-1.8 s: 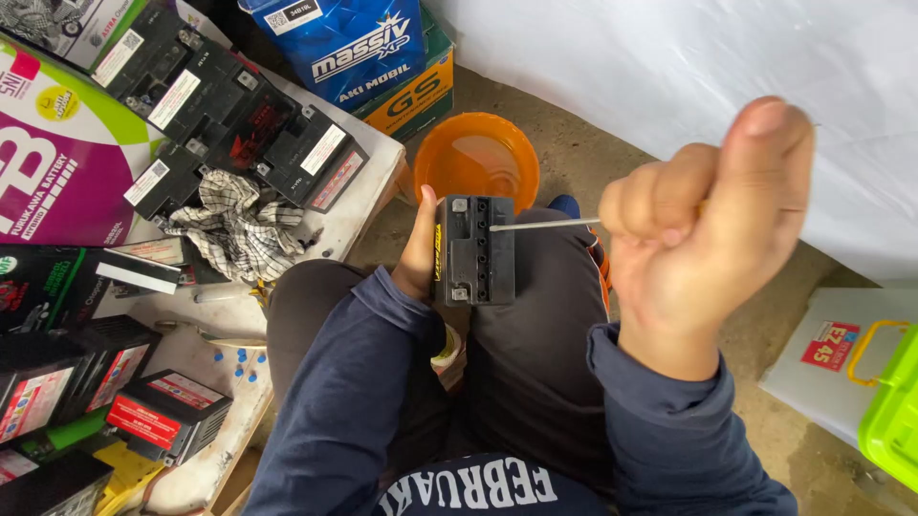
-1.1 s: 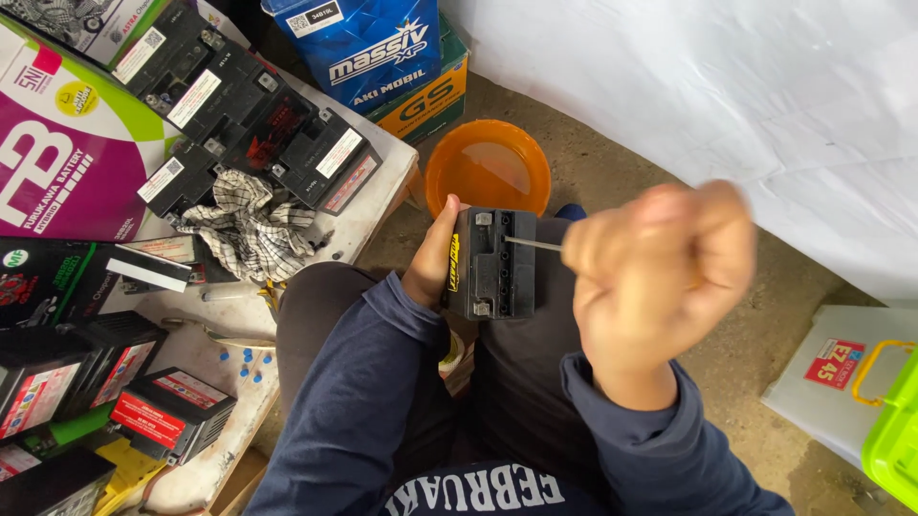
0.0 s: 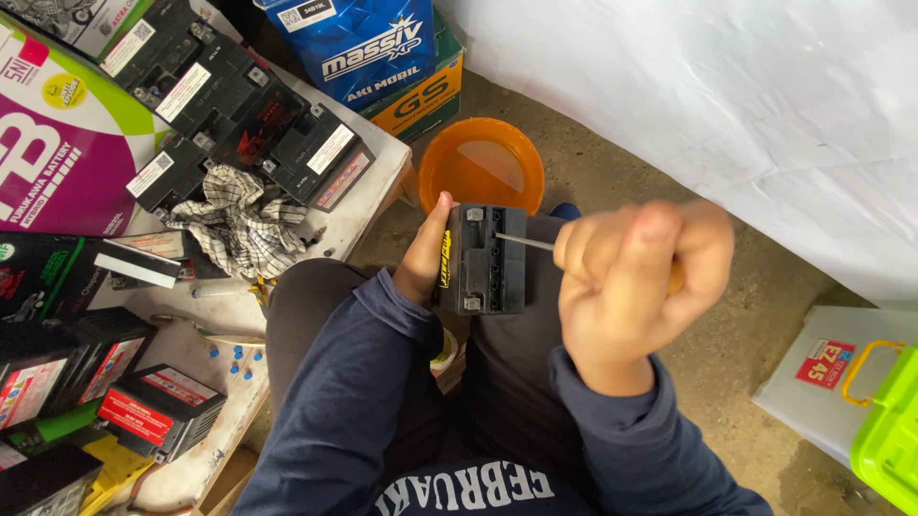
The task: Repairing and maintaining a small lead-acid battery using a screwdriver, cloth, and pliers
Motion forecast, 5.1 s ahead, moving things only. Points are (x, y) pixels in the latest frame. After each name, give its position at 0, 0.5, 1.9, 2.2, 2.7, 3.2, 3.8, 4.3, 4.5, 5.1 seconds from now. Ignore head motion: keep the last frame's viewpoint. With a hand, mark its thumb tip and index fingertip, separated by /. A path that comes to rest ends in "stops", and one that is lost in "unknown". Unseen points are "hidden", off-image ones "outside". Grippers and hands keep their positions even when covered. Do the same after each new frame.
small black battery with yellow logo: (483, 259) (485, 267) (495, 269) (478, 260) (480, 262) (485, 272) (484, 269) (489, 276) (487, 265) (491, 282)
long screwdriver with black and orange handle: (568, 251) (573, 241) (590, 270) (712, 220) (570, 227) (554, 244) (550, 242) (548, 252) (540, 231) (561, 262)
left hand: (441, 199)/(472, 222) (446, 201)/(480, 227) (455, 198)/(497, 221) (440, 200)/(463, 228) (445, 198)/(468, 228) (453, 206)/(482, 226) (451, 206)/(478, 224) (451, 210)/(484, 226) (448, 201)/(488, 225) (452, 206)/(493, 228)
right hand: (654, 218)/(651, 243) (652, 185)/(644, 217) (657, 284)/(696, 330) (890, 260)/(873, 312) (685, 178)/(695, 213) (655, 199)/(659, 249) (610, 200)/(635, 246) (617, 230)/(634, 271) (601, 209)/(637, 251) (683, 248)/(709, 277)

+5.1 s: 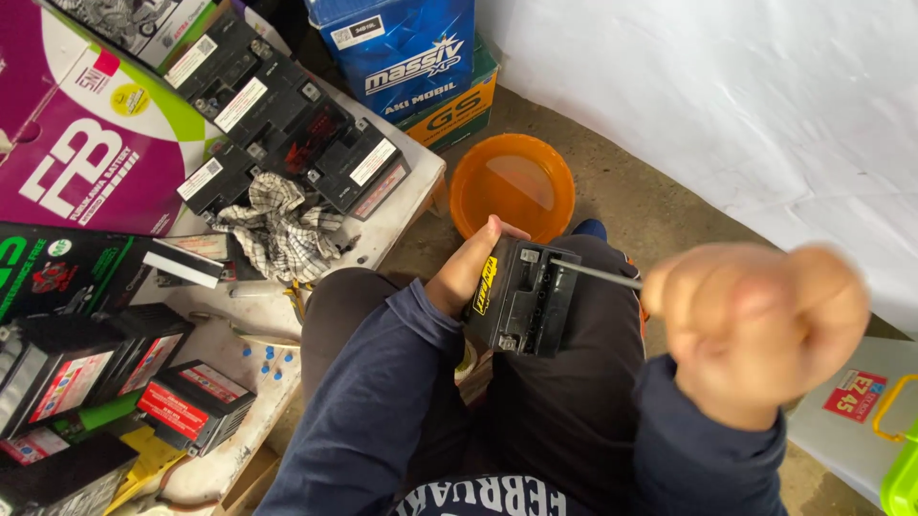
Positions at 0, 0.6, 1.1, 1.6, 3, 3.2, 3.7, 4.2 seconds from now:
small black battery with yellow logo: (524, 297) (527, 290) (506, 269) (449, 314) (422, 245) (434, 215) (530, 135) (542, 159)
long screwdriver with black and orange handle: (653, 288) (673, 268) (771, 143) (472, 138) hidden hidden (419, 153) (419, 153)
left hand: (490, 220)/(527, 243) (493, 218)/(529, 244) (476, 210)/(511, 232) (405, 237)/(475, 248) (337, 227)/(402, 200) (356, 197)/(405, 182) (550, 161)/(554, 44) (538, 204)/(594, 78)
right hand: (752, 279)/(778, 309) (812, 212)/(816, 255) outside/(907, 143) (506, 109)/(535, 99) (424, 208)/(420, 153) (458, 143)/(474, 101) (593, 184)/(609, 89) (538, 205)/(549, 115)

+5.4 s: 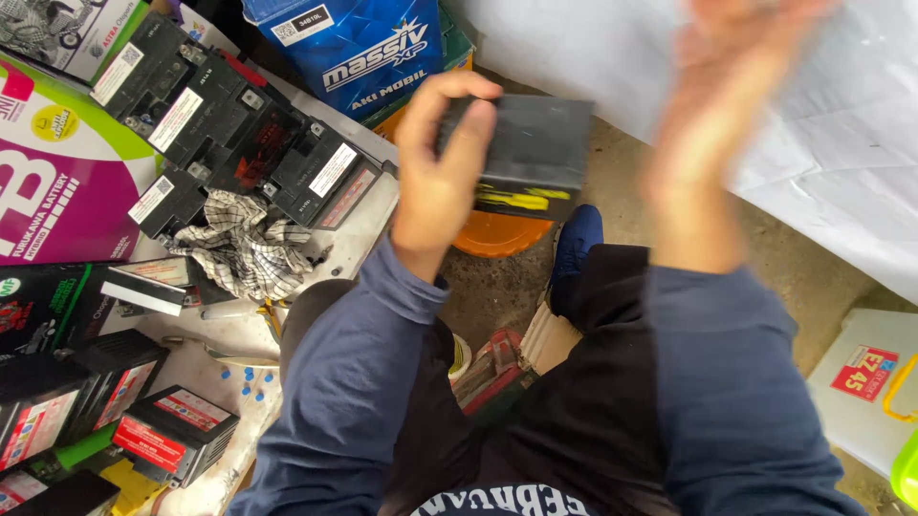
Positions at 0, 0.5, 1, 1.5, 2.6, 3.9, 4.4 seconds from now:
small black battery with yellow logo: (516, 158) (540, 154) (532, 157) (542, 155) (532, 166) (520, 139) (524, 151)
left hand: (493, 117)/(501, 96) (511, 114)/(511, 84) (499, 118)/(493, 87) (510, 118)/(500, 88) (500, 122)/(500, 107) (493, 128)/(486, 81) (503, 141)/(481, 65)
right hand: (745, 40)/outside (768, 52)/outside (857, 54)/outside (742, 44)/(675, 8) (616, 140)/(561, 114) (585, 118)/(556, 103) (602, 105)/(562, 104)

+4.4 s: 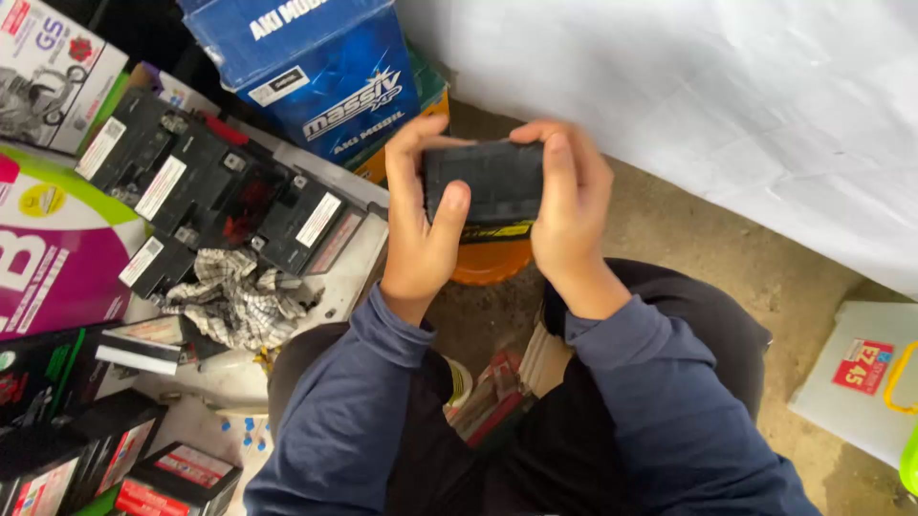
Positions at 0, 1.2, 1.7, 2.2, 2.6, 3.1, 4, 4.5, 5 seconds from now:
left hand: (464, 185)/(438, 115) (448, 199)/(427, 147) (477, 200)/(454, 146) (465, 187)/(442, 138) (471, 191)/(449, 137) (491, 190)/(456, 133) (482, 170)/(457, 138) (483, 181)/(459, 137) (463, 175)/(450, 136)
right hand: (555, 142)/(520, 142) (772, 64)/outside (686, 60)/(623, 11) (692, 61)/(621, 14) (710, 68)/(642, 22) (665, 96)/(537, 98) (585, 107)/(517, 134) (588, 124)/(529, 134) (573, 109)/(506, 126)

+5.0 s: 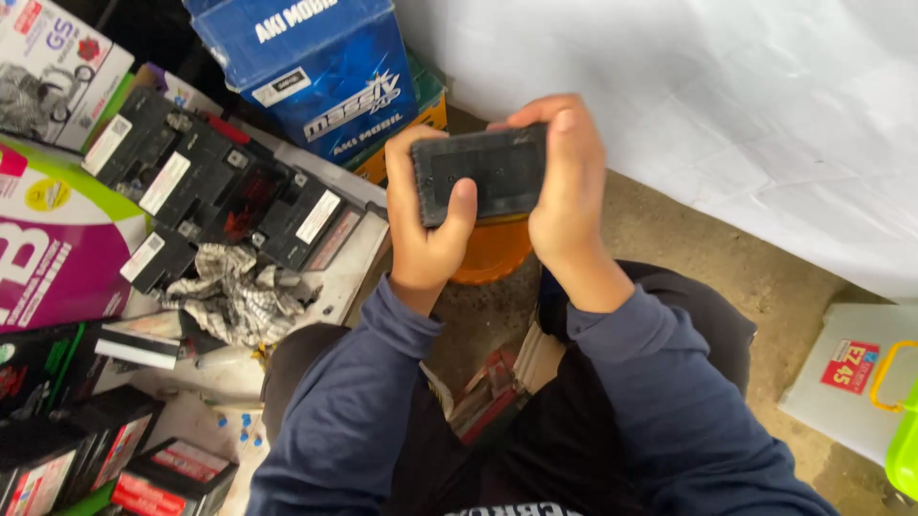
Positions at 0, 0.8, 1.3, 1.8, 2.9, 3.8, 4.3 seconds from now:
small black battery with yellow logo: (482, 178) (469, 193) (492, 164) (474, 179) (496, 154) (501, 164) (492, 166)
left hand: (459, 168)/(446, 131) (439, 165)/(440, 151) (232, 127)/(335, 90) (270, 123)/(357, 80) (513, 234)/(441, 93) (510, 219)/(447, 118) (514, 221)/(452, 120)
right hand: (564, 104)/(500, 122) (529, 121)/(490, 122) (511, 149)/(526, 111) (494, 188)/(512, 124) (533, 148)/(528, 100) (696, 38)/outside (677, 39)/(613, 8)

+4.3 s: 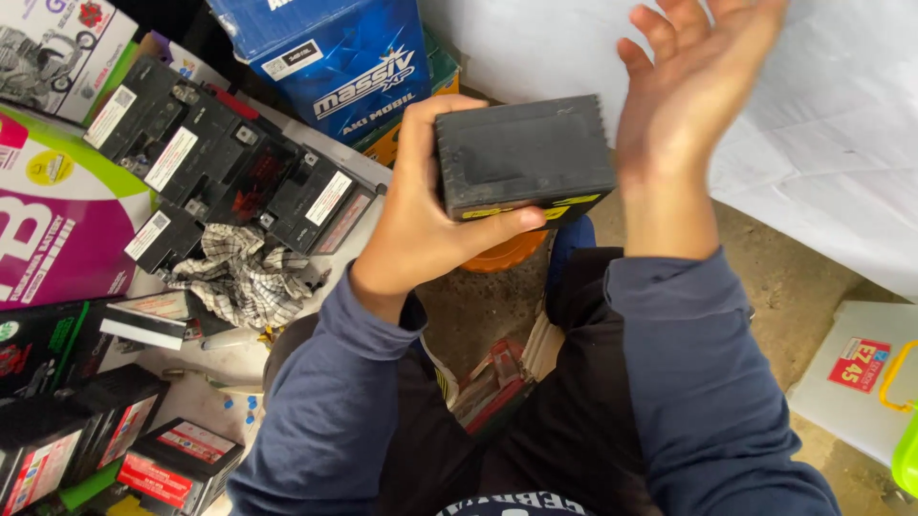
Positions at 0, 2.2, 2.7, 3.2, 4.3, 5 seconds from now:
small black battery with yellow logo: (524, 158) (520, 176) (534, 197) (536, 191) (493, 177) (485, 186)
left hand: (542, 217)/(484, 106) (552, 220)/(490, 131) (557, 230)/(510, 146) (557, 227)/(516, 152) (305, 140)/(397, 87) (283, 87)/(377, 42)

